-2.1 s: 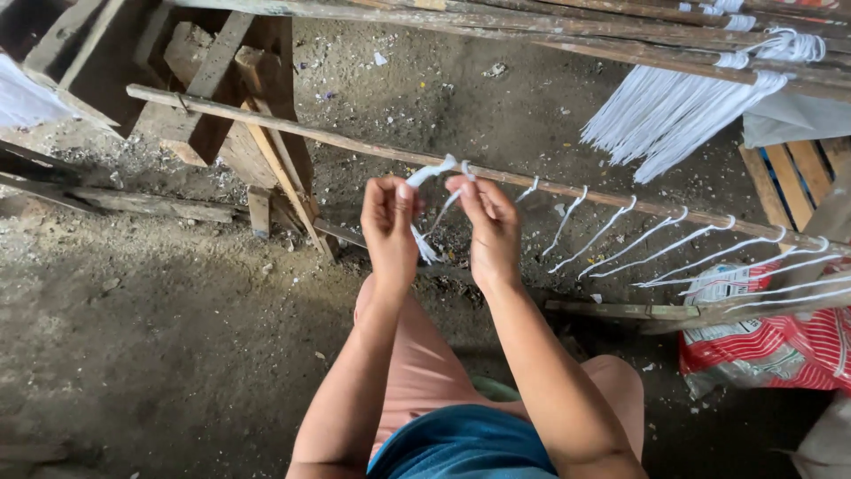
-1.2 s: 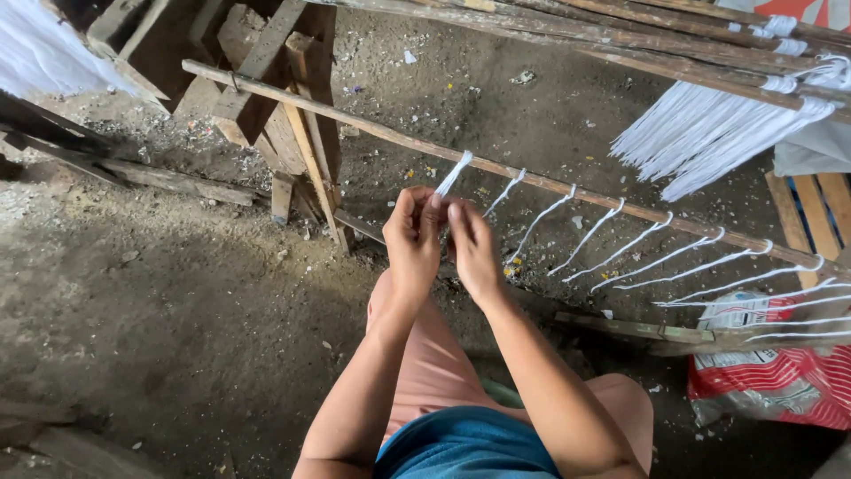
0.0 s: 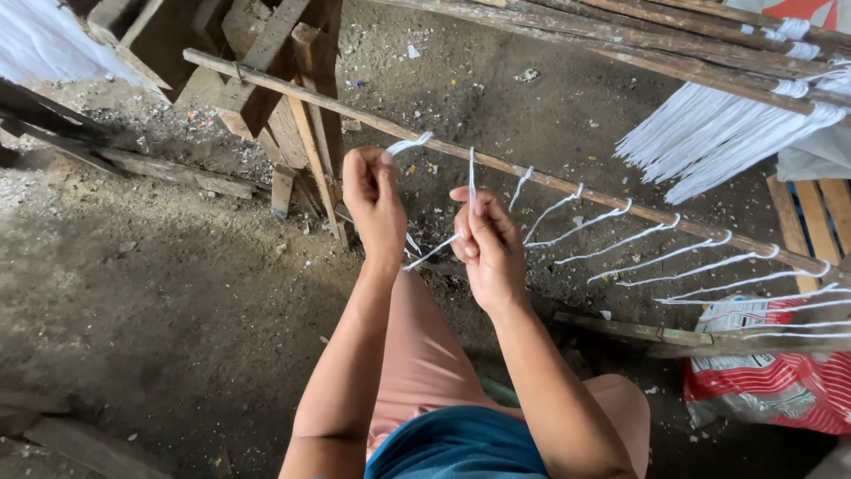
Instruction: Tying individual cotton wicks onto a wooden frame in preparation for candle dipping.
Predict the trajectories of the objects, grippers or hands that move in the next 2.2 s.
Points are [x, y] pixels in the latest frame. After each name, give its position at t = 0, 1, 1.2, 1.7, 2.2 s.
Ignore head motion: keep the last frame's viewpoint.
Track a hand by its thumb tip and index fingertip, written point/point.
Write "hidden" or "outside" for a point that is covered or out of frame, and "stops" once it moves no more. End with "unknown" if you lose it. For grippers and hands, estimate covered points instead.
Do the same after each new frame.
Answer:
small bundle of white cotton wicks: [388, 160] [398, 177] [360, 141] [371, 164] [349, 155]
left hand: [381, 158]/[389, 162] [391, 182]/[396, 184] [349, 143]/[358, 142] [363, 169]/[369, 168] [347, 162]/[352, 161]
right hand: [472, 203]/[456, 197] [418, 175]/[413, 179] [434, 176]/[430, 179] [414, 232]/[407, 244] [382, 161]/[366, 165]

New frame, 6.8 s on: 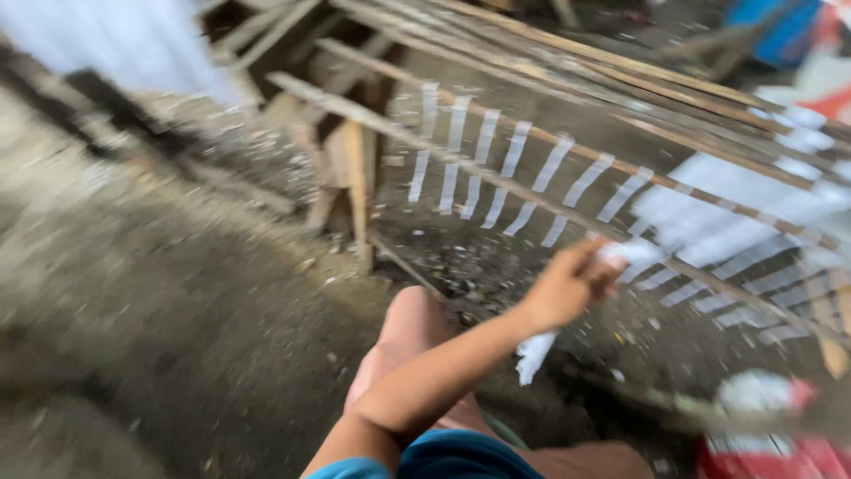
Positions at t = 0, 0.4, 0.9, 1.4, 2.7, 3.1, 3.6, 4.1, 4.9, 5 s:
thick bundle of white cotton wicks: [614, 263] [583, 275] [552, 263] [551, 262] [516, 251] [514, 250] [541, 264] stops
wooden rod with pale gray end: [572, 217] [549, 233] [524, 226] [545, 235] stops
left hand: [612, 256]/[613, 266] [602, 265]/[594, 278] [561, 252]/[559, 259] [548, 262]/[557, 273] [520, 254]/[515, 260] [519, 257]/[513, 261] [536, 261]/[545, 269] [535, 262]/[548, 269] [538, 272]/[543, 276] [540, 274]/[544, 278]
right hand: [777, 265]/[777, 250] outside outside [570, 264]/[565, 253] outside outside [576, 322]/[568, 321] [608, 273]/[606, 270] [563, 262]/[561, 258] [562, 262]/[559, 256]

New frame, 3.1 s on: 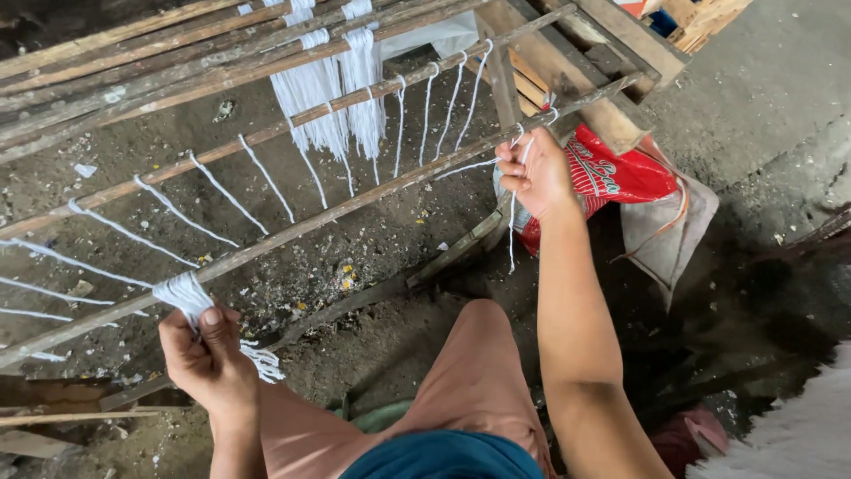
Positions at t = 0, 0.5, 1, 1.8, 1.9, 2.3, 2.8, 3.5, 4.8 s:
thick bundle of white cotton wicks: [197, 314] [232, 301] [227, 295] [230, 297] [232, 298] [228, 299] [225, 299] [224, 297] [232, 299]
left hand: [208, 315]/[210, 322] [222, 304]/[241, 299] [221, 308]/[242, 298] [240, 308]/[251, 302] [244, 307]/[254, 303] [247, 309]/[255, 305] [239, 313]/[250, 315] [236, 314]/[246, 315] [237, 313]/[244, 307]
right hand: [531, 129]/[521, 148] [345, 279]/[341, 283] [274, 261]/[275, 255] [246, 279]/[242, 276] [244, 281]/[237, 277] [238, 288]/[233, 286] [244, 287]/[239, 286] [266, 260]/[247, 266] [331, 282]/[325, 285]

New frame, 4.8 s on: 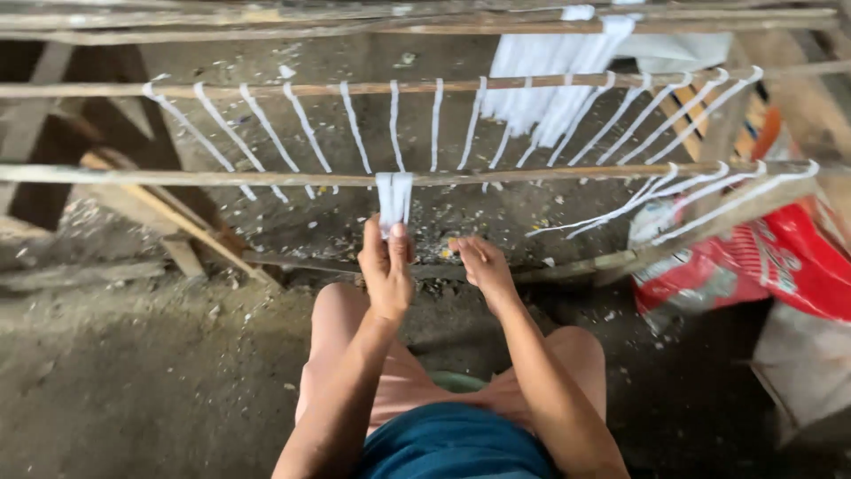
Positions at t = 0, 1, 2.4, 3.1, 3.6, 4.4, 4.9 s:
thick bundle of white cotton wicks: [395, 213] [388, 206] [378, 208] [391, 209] [386, 208] [391, 218] [386, 213]
left hand: [395, 226]/[400, 224] [391, 220]/[407, 223] [378, 217]/[390, 234] [387, 223]/[400, 227] [386, 219]/[401, 227] [404, 249]/[406, 246] [388, 236]/[390, 241]
right hand: [465, 239]/[455, 240] [404, 204]/[401, 202] [607, 175]/[568, 195] [418, 238]/[407, 241] [443, 193]/[439, 191] [422, 227]/[424, 227] [448, 194]/[457, 198]

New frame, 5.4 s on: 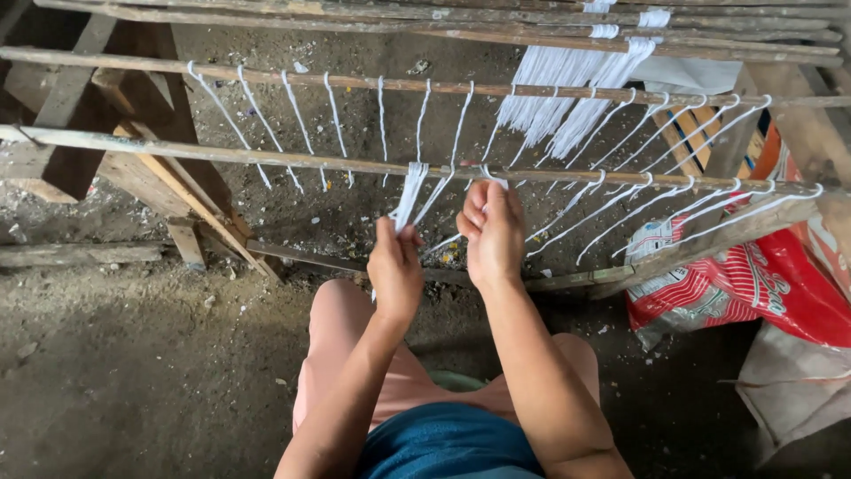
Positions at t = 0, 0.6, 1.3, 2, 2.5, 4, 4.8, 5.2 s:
thick bundle of white cotton wicks: [406, 210] [403, 212] [413, 206] [410, 200] [373, 194] [369, 191] [321, 194] [325, 198]
left hand: [405, 228]/[411, 242] [408, 233]/[414, 242] [415, 214]/[414, 199] [407, 208]/[410, 206] [374, 207]/[381, 203] [358, 205]/[370, 205] [316, 211]/[328, 205] [326, 217]/[327, 206]
right hand: [486, 174]/[466, 183] [522, 182]/[490, 195] [489, 231]/[475, 249] [420, 206]/[413, 201] [401, 197]/[393, 187] [378, 204]/[369, 202] [332, 193]/[332, 186] [358, 186]/[354, 183]

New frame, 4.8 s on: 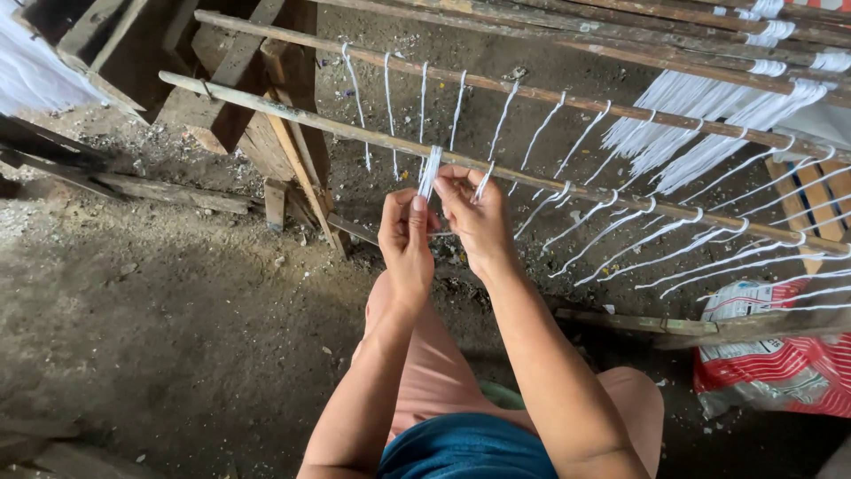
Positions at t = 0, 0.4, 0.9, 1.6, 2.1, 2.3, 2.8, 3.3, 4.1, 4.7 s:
thick bundle of white cotton wicks: [427, 184] [429, 188] [427, 183] [410, 178] [386, 174] [352, 155] [367, 168] [369, 171] [346, 168] [296, 147]
left hand: [419, 199]/[430, 196] [426, 207]/[429, 197] [420, 197]/[432, 194] [403, 182]/[412, 179] [377, 190]/[388, 186] [343, 172]/[349, 172] [353, 190]/[364, 193] [359, 187]/[363, 187] [337, 178]/[346, 178] [290, 158]/[297, 159]
right hand: [436, 185]/[436, 178] [464, 182]/[461, 179] [495, 176]/[460, 187] [442, 236]/[430, 254] [470, 225]/[466, 241] [449, 241]/[451, 251] [370, 174]/[361, 169] [386, 165]/[379, 176] [408, 268]/[405, 282] [388, 174]/[365, 186]

